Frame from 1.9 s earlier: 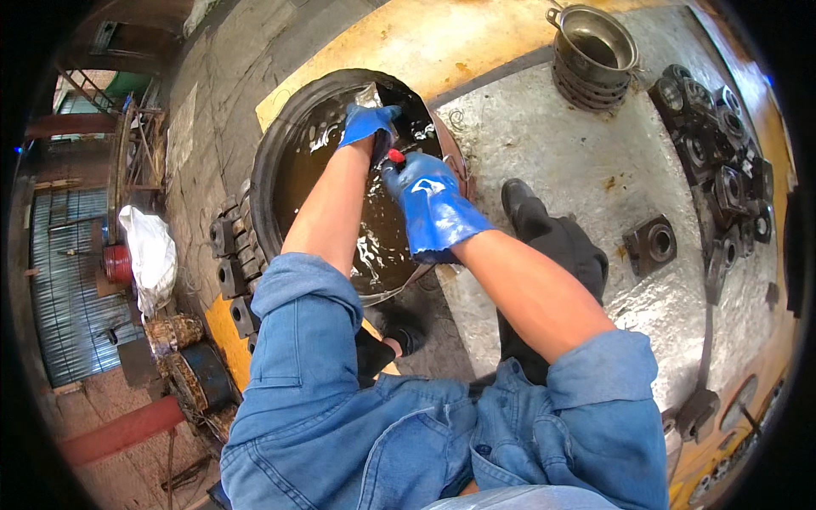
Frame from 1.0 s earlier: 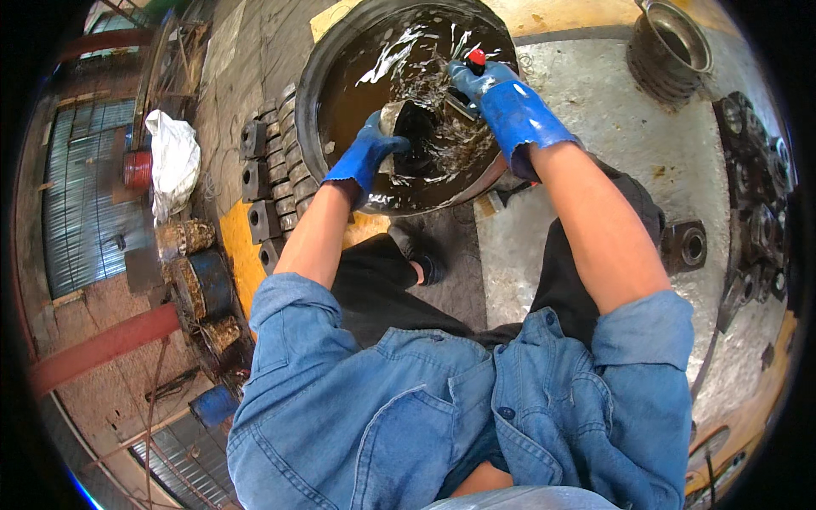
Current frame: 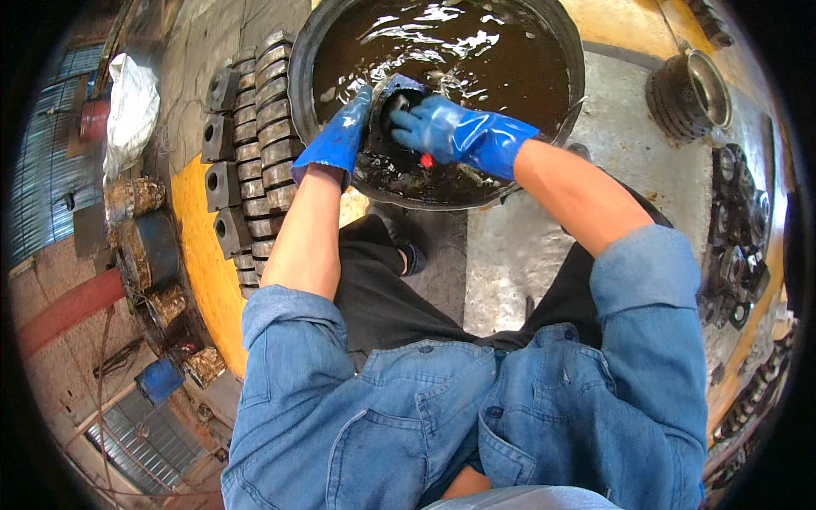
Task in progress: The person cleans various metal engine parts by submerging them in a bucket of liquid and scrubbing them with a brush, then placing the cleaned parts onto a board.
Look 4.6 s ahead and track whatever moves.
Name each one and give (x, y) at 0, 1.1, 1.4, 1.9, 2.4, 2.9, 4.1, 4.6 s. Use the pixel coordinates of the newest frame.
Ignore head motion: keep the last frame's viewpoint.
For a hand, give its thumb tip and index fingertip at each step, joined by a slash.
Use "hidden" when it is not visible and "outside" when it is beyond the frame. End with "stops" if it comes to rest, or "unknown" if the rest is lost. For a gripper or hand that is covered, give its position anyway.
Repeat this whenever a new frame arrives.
square metal block with round bore: (393, 115) (391, 116) (389, 118) (392, 115) (393, 118) (413, 112) (428, 102) (423, 100)
paintbrush with red-tipped black handle: (412, 130) (403, 106) (397, 106) (417, 97) (421, 108) (426, 97) (453, 97) (456, 132)
left hand: (366, 92)/(373, 94) (359, 96)/(378, 103) (365, 90)/(385, 101) (359, 94)/(380, 106) (361, 96)/(383, 106) (401, 93)/(391, 96) (422, 92)/(402, 96) (415, 91)/(397, 93)
right hand: (427, 146)/(393, 132) (392, 96)/(394, 109) (397, 121)/(397, 113) (405, 100)/(418, 100) (423, 92)/(414, 93) (418, 102)/(424, 99) (445, 113)/(450, 113) (454, 136)/(456, 128)

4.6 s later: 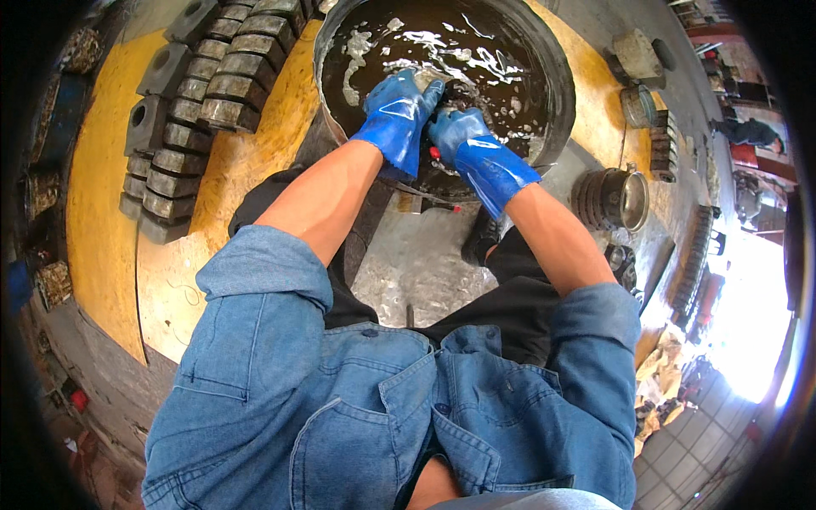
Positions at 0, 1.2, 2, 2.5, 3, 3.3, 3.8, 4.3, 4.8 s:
square metal block with round bore: (436, 94) (427, 89) (410, 88) (408, 95) stops
paintbrush with red-tipped black handle: (440, 134) (435, 97) (448, 93) (453, 105) (450, 123) (453, 113) (422, 95) (409, 118) (444, 99)
left hand: (440, 84)/(415, 75) (419, 77)/(411, 69) (402, 58)/(396, 68) (403, 55)/(404, 75) (399, 60)/(406, 75) (395, 57)/(401, 77) (399, 58)/(404, 73) (405, 61)/(418, 76) (407, 64)/(415, 75)
right hand: (438, 136)/(440, 130) (419, 111)/(426, 111) (443, 89)/(442, 79) (447, 110)/(445, 98) (439, 119)/(438, 120) (453, 105)/(448, 104) (427, 85)/(416, 83) (417, 131)/(407, 122) (433, 99)/(436, 103)

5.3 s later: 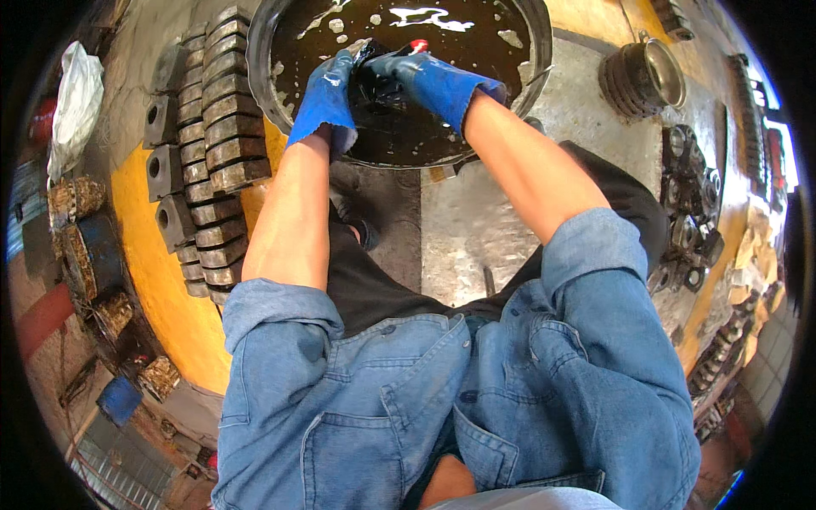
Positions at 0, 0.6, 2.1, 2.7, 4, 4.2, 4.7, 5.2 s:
square metal block with round bore: (372, 79) (390, 64) (410, 74) (419, 65) (350, 79) (352, 80) (385, 84) (391, 79)
paintbrush with red-tipped black handle: (395, 64) (434, 66) (447, 73) (488, 54) (391, 61) (402, 56) (463, 60) (471, 79)
left hand: (343, 55)/(363, 57) (382, 62)/(367, 50) (360, 62)/(374, 63) (433, 86)/(420, 57) (371, 85)/(356, 64) (345, 60)/(348, 54) (376, 120)/(347, 79) (384, 114)/(357, 67)
right hand: (371, 68)/(365, 69) (414, 76)/(415, 76) (432, 86)/(426, 87) (473, 51)/(473, 55) (379, 63)/(386, 62) (394, 52)/(402, 54) (457, 65)/(461, 74) (461, 83)/(462, 95)

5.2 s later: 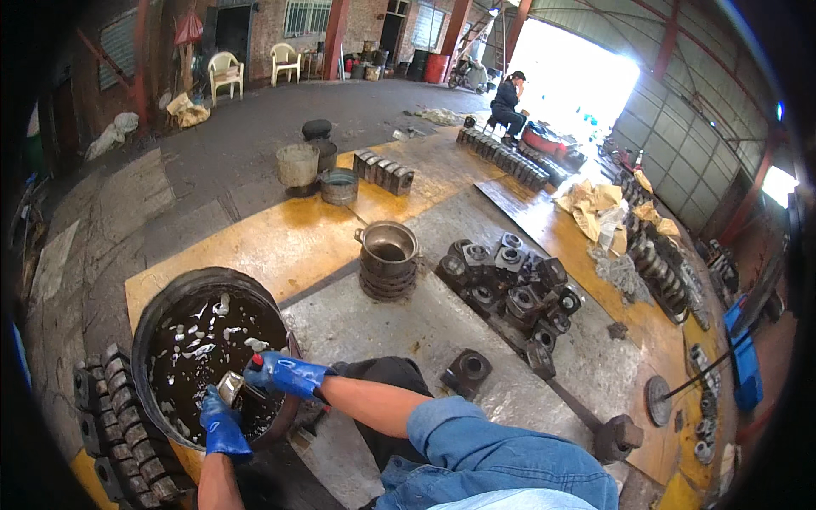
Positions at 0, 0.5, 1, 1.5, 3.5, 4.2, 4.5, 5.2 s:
square metal block with round bore: (229, 389) (211, 396) (209, 398) (211, 398) (215, 398) (209, 398) (213, 388) (221, 377)
paintbrush with red-tipped black handle: (252, 371) (239, 379) (237, 385) (222, 393) (229, 390) (234, 388) (235, 403) (246, 372)
left hand: (238, 414)/(206, 388) (207, 407)/(193, 395) (185, 387)/(185, 393) (187, 386)/(192, 390) (197, 386)/(204, 381) (198, 385)/(207, 381) (204, 384)/(211, 382) (219, 388)/(224, 387)
right hand: (248, 377)/(255, 383) (235, 372)/(237, 382) (238, 370)/(233, 375) (218, 382)/(212, 382) (225, 396)/(227, 389) (228, 374)/(224, 375) (243, 401)/(230, 401) (239, 369)/(235, 372)

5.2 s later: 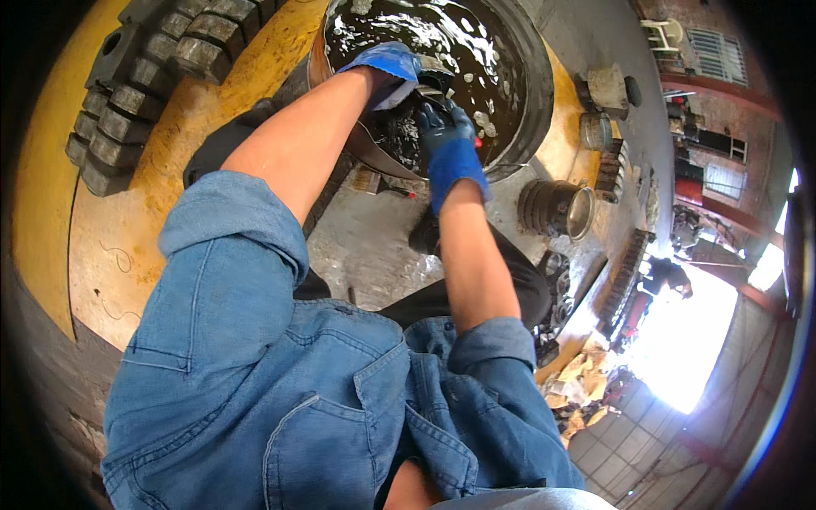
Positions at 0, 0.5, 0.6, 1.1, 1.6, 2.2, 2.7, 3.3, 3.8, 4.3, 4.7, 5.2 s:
square metal block with round bore: (428, 79) (434, 87) (429, 88) (431, 84) (429, 83) (431, 82) (438, 92) (434, 100) (429, 97) (422, 95) (432, 95) (424, 88)
paintbrush with red-tipped black handle: (450, 111) (430, 106) (425, 114) (446, 98) (446, 109) (411, 117) (460, 120) (455, 118) (515, 144) (544, 138) (539, 134) (524, 113)
left hand: (414, 80)/(412, 84) (432, 82)/(427, 85) (418, 85)/(418, 86) (420, 83)/(423, 89) (415, 82)/(421, 82) (427, 73)/(425, 72) (435, 75)/(429, 77) (437, 77)/(432, 74) (405, 103)/(408, 74) (393, 85)/(432, 60) (433, 88)/(420, 97) (444, 102)/(420, 105)
right hand: (453, 103)/(442, 96) (420, 110)/(417, 95) (423, 119)/(418, 97) (434, 97)/(435, 93) (456, 103)/(447, 97) (412, 117)/(404, 99) (444, 121)/(443, 110) (451, 114)/(436, 110) (532, 143)/(517, 136) (546, 130)/(531, 128) (545, 129)/(534, 134) (525, 108)/(521, 109)

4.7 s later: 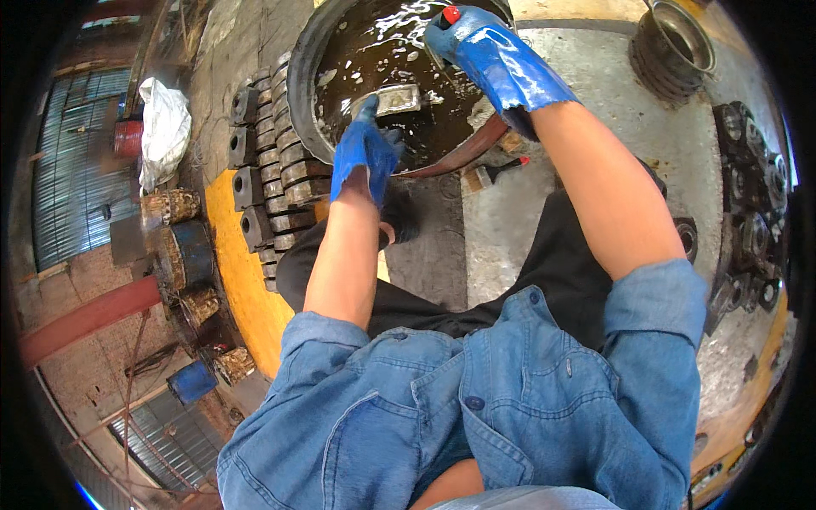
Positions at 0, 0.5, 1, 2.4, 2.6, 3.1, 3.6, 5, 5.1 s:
square metal block with round bore: (390, 102) (384, 103) (386, 108) (361, 105) (367, 106) (358, 107) (395, 97) (379, 91) (381, 95)
paintbrush with red-tipped black handle: (441, 36) (441, 29) (432, 22) (388, 86) (424, 75) (442, 51) (437, 43) (386, 73) (391, 60)
left hand: (375, 103)/(392, 109) (399, 96)/(409, 108) (390, 99)/(411, 101) (333, 108)/(349, 112) (361, 109)/(333, 94) (402, 102)/(417, 85) (407, 114)/(396, 60) (386, 113)/(354, 75) (387, 113)/(353, 74)
right hand: (429, 30)/(447, 38) (427, 30)/(439, 29) (426, 20)/(435, 24) (388, 65)/(399, 72) (416, 55)/(424, 61) (438, 33)/(447, 38) (439, 26)/(445, 31) (372, 69)/(375, 70) (383, 57)/(389, 56)

